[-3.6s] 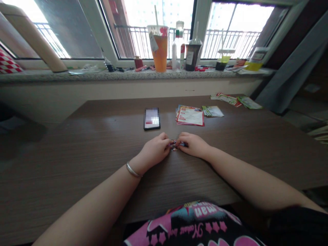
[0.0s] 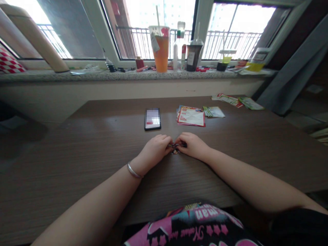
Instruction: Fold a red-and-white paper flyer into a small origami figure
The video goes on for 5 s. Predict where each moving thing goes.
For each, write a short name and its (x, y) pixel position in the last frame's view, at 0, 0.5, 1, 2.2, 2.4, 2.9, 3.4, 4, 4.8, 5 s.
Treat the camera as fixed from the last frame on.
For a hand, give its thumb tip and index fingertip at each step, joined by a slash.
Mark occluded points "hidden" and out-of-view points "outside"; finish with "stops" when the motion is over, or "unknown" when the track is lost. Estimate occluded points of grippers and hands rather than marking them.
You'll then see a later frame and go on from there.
left hand: (172, 148)/(170, 147) (172, 147)/(170, 149) (172, 146)/(170, 150) (169, 146)/(172, 145) (169, 146)/(171, 144) (170, 147)/(172, 146) (171, 150)/(171, 150) (172, 154)/(173, 146) (172, 147)/(173, 147) (171, 146)/(173, 141)
right hand: (179, 147)/(177, 146) (178, 147)/(179, 147) (176, 147)/(180, 148) (180, 143)/(180, 142) (180, 145)/(179, 142) (179, 146)/(178, 145) (178, 155)/(177, 148) (180, 146)/(179, 146) stops

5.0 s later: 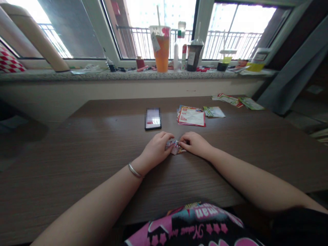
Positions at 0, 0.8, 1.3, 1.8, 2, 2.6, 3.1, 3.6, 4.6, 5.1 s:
left hand: (172, 146)/(174, 140) (173, 148)/(173, 147) (173, 147)/(172, 148) (172, 148)/(172, 148) (173, 148)/(172, 149) (172, 147)/(170, 149) (171, 148)/(171, 149) (175, 145)/(171, 148) (175, 144)/(170, 147) (173, 147)/(174, 149)

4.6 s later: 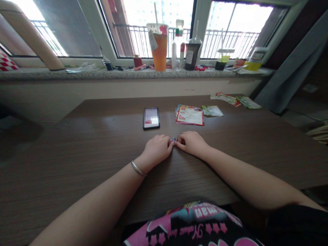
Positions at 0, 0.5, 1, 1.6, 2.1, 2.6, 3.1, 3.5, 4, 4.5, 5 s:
left hand: (173, 144)/(168, 147) (171, 146)/(172, 148) (169, 147)/(173, 149) (169, 147)/(171, 148) (167, 148)/(170, 149) (168, 150)/(171, 149) (167, 149)/(166, 151) (170, 149)/(173, 147) (170, 149)/(173, 148) (171, 152)/(173, 151) (170, 152)/(176, 146)
right hand: (176, 143)/(181, 146) (176, 144)/(180, 145) (178, 146)/(177, 147) (179, 147)/(177, 148) (181, 147)/(179, 148) (184, 149)/(179, 148) (182, 149)/(182, 149) (181, 148)/(181, 148) (179, 149)/(178, 149) (177, 149)/(177, 149) (181, 139)/(177, 140)

